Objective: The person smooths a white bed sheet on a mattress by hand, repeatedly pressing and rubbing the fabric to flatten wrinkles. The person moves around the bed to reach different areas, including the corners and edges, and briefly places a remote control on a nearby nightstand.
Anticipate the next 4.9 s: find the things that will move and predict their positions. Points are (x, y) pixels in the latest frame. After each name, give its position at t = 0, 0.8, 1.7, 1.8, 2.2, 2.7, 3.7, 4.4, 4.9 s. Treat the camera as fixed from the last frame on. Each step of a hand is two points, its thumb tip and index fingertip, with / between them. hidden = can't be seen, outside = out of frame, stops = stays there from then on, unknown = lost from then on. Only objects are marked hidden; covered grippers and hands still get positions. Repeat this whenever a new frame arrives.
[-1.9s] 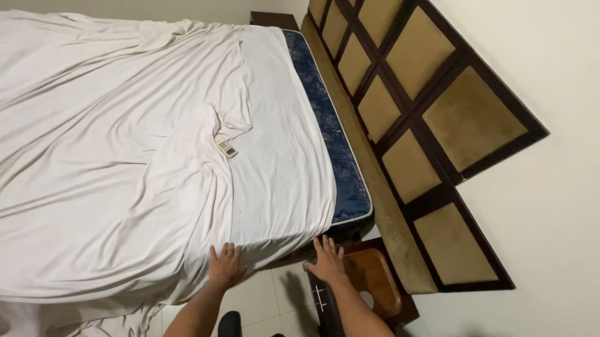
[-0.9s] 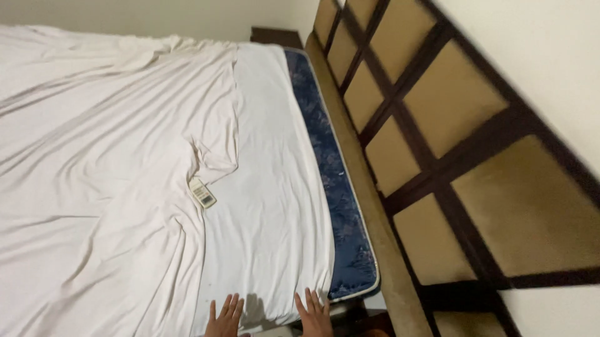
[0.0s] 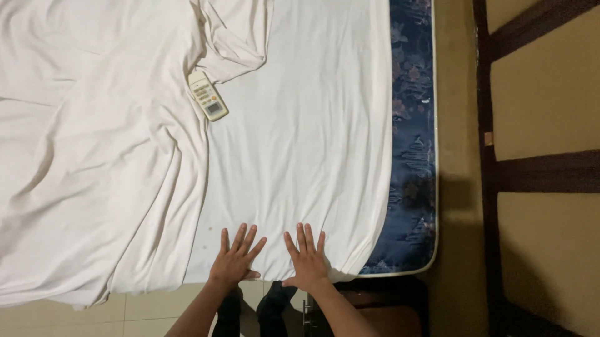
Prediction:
wrinkled white top sheet: (103, 131) (103, 131) (103, 131) (103, 131) (86, 147) (80, 155) (79, 163) (86, 172) (92, 176)
left hand: (258, 279)/(264, 237) (257, 261)/(256, 229) (189, 248)/(158, 210) (189, 251)/(159, 211) (189, 255)/(156, 215) (181, 242)/(167, 221) (181, 253)/(168, 232) (170, 241)/(147, 214) (168, 249)/(140, 217)
right hand: (283, 286)/(288, 232) (273, 284)/(285, 240) (234, 261)/(221, 222) (228, 253)/(210, 218) (191, 245)/(162, 206) (180, 240)/(163, 215) (192, 249)/(173, 230) (156, 225)/(125, 210) (183, 229)/(155, 214)

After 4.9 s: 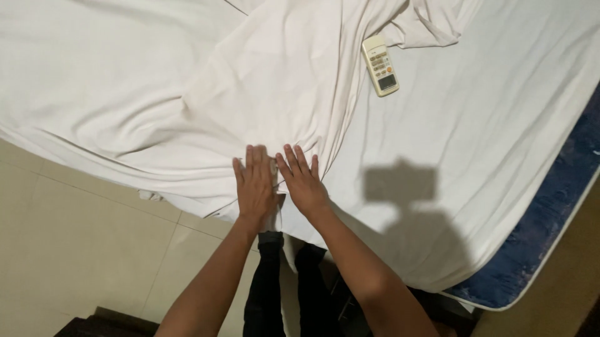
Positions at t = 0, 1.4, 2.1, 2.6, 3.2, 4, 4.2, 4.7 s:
white remote control: (381, 66) (381, 66) (381, 66) (381, 66) (381, 66) (381, 66) (381, 66) (398, 89)
wrinkled white top sheet: (206, 84) (200, 95) (193, 92) (199, 95) (204, 94) (231, 100) stops
left hand: (281, 194)/(269, 154) (279, 199)/(277, 170) (274, 215)/(277, 189) (290, 198)/(290, 171) (298, 234)/(296, 197) (359, 161)/(368, 130) (363, 146)/(369, 108) (362, 101)/(370, 76)
right hand: (299, 179)/(280, 155) (304, 196)/(283, 167) (295, 210)/(281, 185) (298, 192)/(287, 162) (303, 227)/(297, 188) (361, 164)/(389, 127) (373, 143)/(401, 113) (378, 120)/(395, 87)

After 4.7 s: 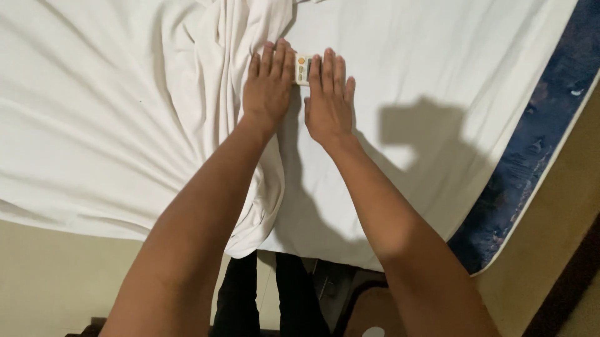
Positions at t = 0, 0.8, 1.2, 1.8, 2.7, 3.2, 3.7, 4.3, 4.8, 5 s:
white remote control: (300, 69) (308, 96) (366, 152) (388, 206) (386, 229) (414, 300) (383, 322) (368, 318) (374, 325) (374, 325)
left hand: (286, 79)/(289, 45) (292, 102)/(300, 76) (347, 155)/(364, 136) (371, 197)/(385, 182) (368, 218)/(388, 211) (402, 284)/(422, 284) (369, 311)/(393, 311) (363, 303)/(381, 307) (363, 311)/(386, 298) (376, 310)/(393, 294)
right hand: (308, 100)/(318, 56) (322, 114)/(318, 88) (359, 168)/(374, 139) (379, 220)/(400, 200) (385, 241)/(400, 224) (399, 300)/(429, 298) (370, 323)/(391, 318) (355, 319)/(377, 320) (369, 328)/(392, 330) (371, 322)/(392, 319)

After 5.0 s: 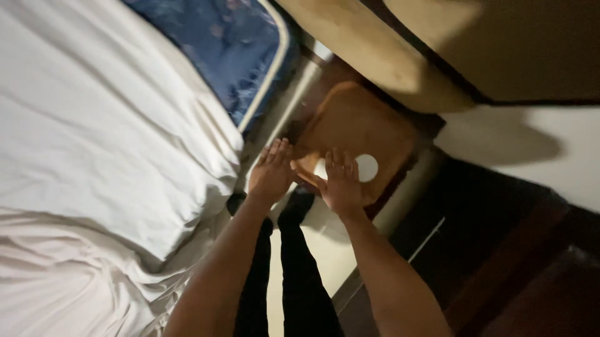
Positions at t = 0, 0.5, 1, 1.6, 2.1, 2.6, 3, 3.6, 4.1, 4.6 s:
wrinkled white top sheet: (66, 279) (66, 279) (66, 279) (28, 294) (4, 299) (12, 298) outside outside (11, 280) outside
left hand: (296, 170)/(289, 144) (199, 189)/(172, 166) (111, 246)/(67, 247) (115, 253)/(73, 261) (107, 256)/(74, 261) (109, 247)/(78, 258) (125, 248)/(88, 251) (86, 224)/(46, 226) (109, 221)/(86, 217) (81, 234)/(48, 236)
right hand: (317, 177)/(329, 152) (233, 167)/(236, 137) (141, 216)/(110, 189) (119, 232)/(76, 242) (100, 251)/(50, 273) (107, 237)/(78, 255) (110, 239)/(71, 253) (62, 225)/(28, 244) (89, 217)/(62, 232) (55, 227)/(20, 245)

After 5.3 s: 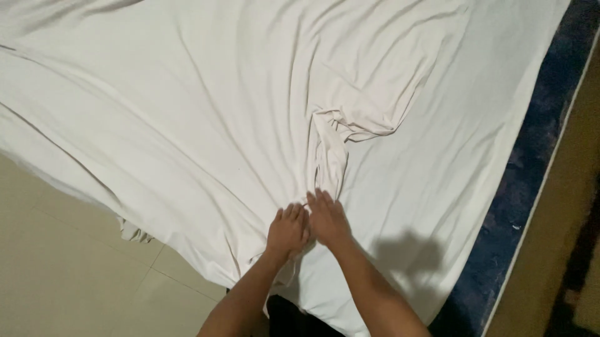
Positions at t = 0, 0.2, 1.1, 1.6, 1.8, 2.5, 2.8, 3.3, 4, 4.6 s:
wrinkled white top sheet: (206, 117) (205, 121) (211, 129) (217, 137) (219, 130) (232, 144) (236, 145) (232, 139) (257, 147) (240, 175)
left hand: (306, 228)/(302, 209) (310, 180)/(304, 161) (314, 214)/(302, 177) (315, 210)/(310, 189) (321, 225)/(321, 205) (336, 223)/(332, 195) (336, 236)/(339, 211) (326, 255)/(337, 219) (342, 247)/(352, 215) (324, 250)/(333, 227)
right hand: (311, 214)/(310, 193) (315, 172)/(318, 146) (319, 206)/(305, 173) (319, 199)/(309, 179) (331, 219)/(322, 197) (337, 215)/(332, 188) (345, 224)/(341, 205) (340, 255)/(347, 219) (344, 234)/(352, 208) (339, 257)/(348, 231)

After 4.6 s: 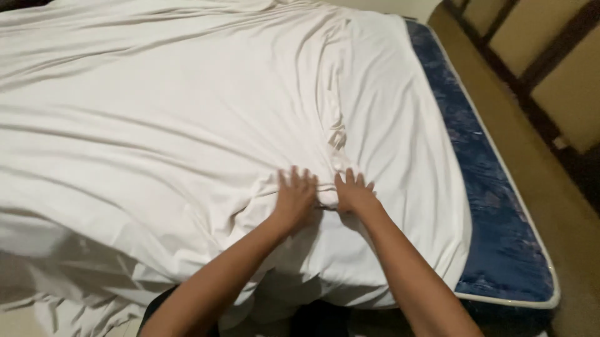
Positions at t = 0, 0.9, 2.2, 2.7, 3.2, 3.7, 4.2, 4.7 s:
wrinkled white top sheet: (187, 122) (158, 121) (170, 129) (168, 130) (170, 136) (174, 145) (179, 134) (176, 119)
left hand: (315, 212)/(313, 175) (292, 200)/(279, 172) (304, 210)/(300, 190) (302, 236)/(295, 194) (295, 251)/(300, 210) (260, 260)/(274, 226) (244, 257)/(255, 209) (249, 261)/(259, 213)
right hand: (334, 209)/(331, 174) (304, 203)/(291, 179) (306, 212)/(301, 191) (294, 233)/(291, 191) (293, 254)/(288, 207) (290, 247)/(278, 214) (243, 267)/(253, 205) (249, 259)/(258, 207)

